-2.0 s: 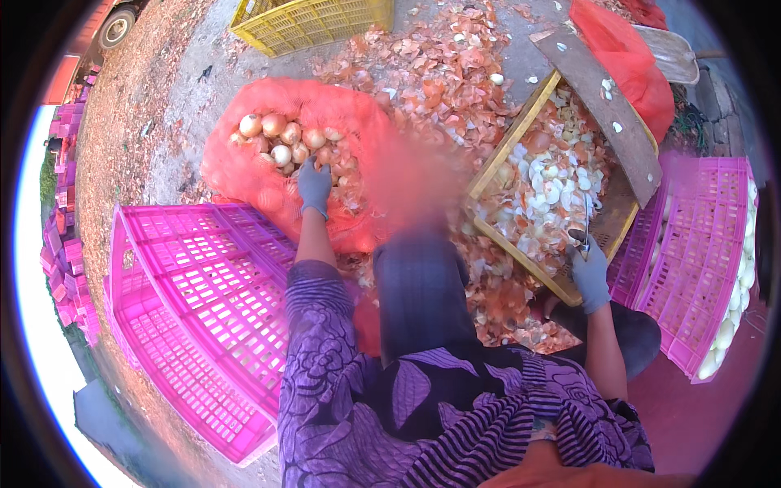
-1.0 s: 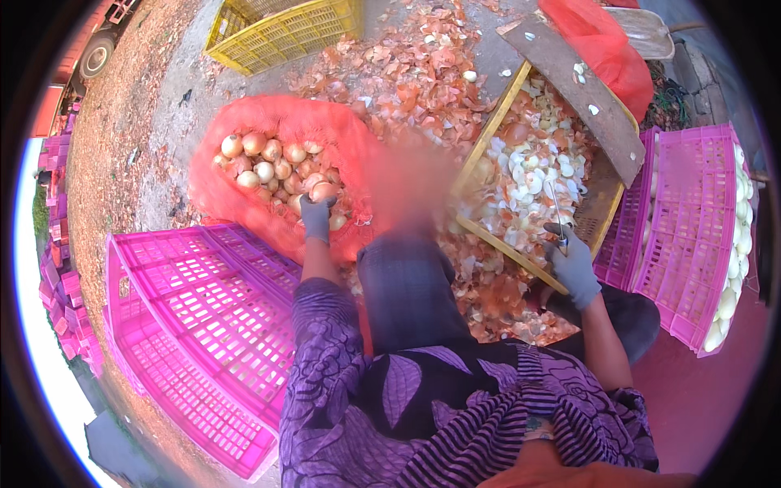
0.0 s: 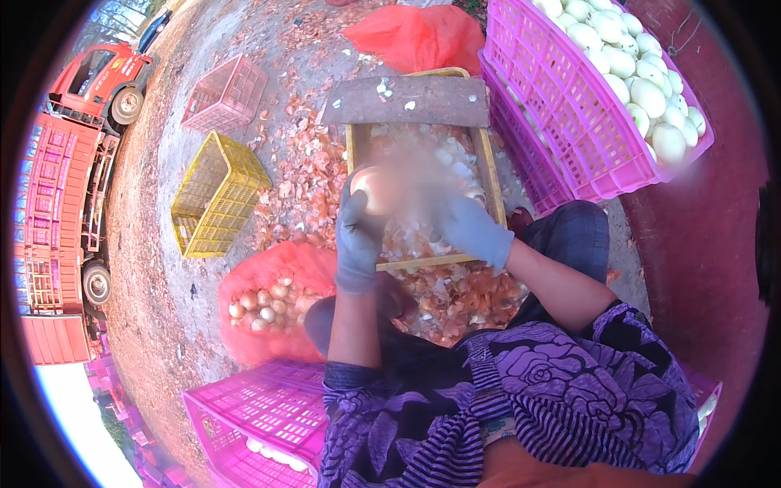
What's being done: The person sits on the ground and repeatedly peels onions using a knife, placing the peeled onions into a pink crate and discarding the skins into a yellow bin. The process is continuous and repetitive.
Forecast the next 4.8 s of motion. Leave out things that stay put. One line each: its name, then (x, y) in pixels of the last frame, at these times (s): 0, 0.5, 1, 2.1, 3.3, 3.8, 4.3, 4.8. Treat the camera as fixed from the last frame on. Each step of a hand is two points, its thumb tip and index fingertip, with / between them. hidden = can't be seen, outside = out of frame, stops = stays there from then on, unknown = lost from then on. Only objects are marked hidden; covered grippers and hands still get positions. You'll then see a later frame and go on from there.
onion: (371, 190) (368, 191) (373, 196) (404, 207) (376, 200) (381, 198) (379, 198) (357, 204)
knife: hidden hidden hidden (445, 144) hidden (382, 186) hidden hidden
left hand: (360, 193)/(373, 168) (360, 189)/(372, 174) (386, 196)/(368, 174) (395, 196)/(400, 184) (364, 194)/(379, 181) (378, 195)/(394, 186) (367, 194)/(382, 185) (347, 201)/(361, 186)
right hand: (420, 210)/(414, 189) (421, 236)/(408, 210) (425, 238)/(422, 237) (420, 199)/(420, 191) (424, 199)/(422, 186) (417, 223)/(409, 184) (433, 229)/(425, 200) (428, 229)/(415, 192)

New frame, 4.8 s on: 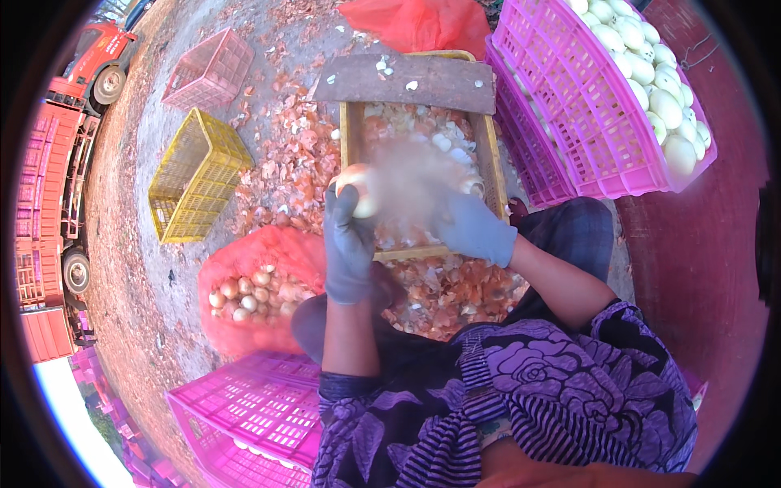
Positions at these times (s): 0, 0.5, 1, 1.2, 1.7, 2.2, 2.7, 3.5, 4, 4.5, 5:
onion: (358, 190) (383, 197) (354, 196) (357, 198) (361, 200) (361, 205) (364, 206) (380, 211) (383, 200) (368, 188) (366, 193)
knife: hidden hidden hidden hidden hidden hidden hidden (428, 145) (463, 136) hidden hidden
left hand: (347, 188)/(361, 170) (400, 204)/(377, 172) (365, 194)/(354, 180) (376, 194)/(355, 182) (381, 194)/(360, 188) (376, 201)/(371, 193) (375, 199)/(368, 191) (401, 219)/(392, 189) (380, 195)/(388, 179) (375, 188)/(368, 177) (385, 190)/(350, 179)
right hand: (430, 220)/(417, 179) (433, 226)/(413, 192) (436, 237)/(415, 200) (438, 233)/(417, 194) (428, 243)/(411, 224) (434, 233)/(419, 201) (431, 240)/(409, 231) (411, 200)/(402, 190) (435, 189)/(425, 180) (434, 232)/(418, 200) (426, 238)/(411, 216)

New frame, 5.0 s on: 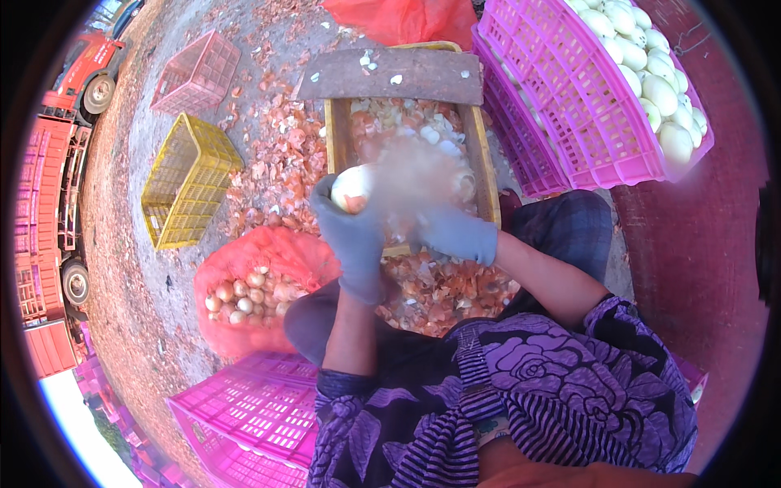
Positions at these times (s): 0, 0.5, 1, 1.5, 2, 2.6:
onion: (353, 189) (353, 193) (370, 197) (351, 190) (349, 186) (344, 189)
left hand: (371, 185)/(335, 176) (359, 193)/(353, 177) (387, 194)/(378, 178) (338, 184)/(363, 172) (356, 179)/(338, 178) (359, 177)/(333, 182)
right hand: (415, 233)/(401, 211) (411, 211)/(402, 182) (401, 193)/(394, 171) (413, 223)/(399, 181) (422, 230)/(401, 195) (420, 235)/(402, 199)

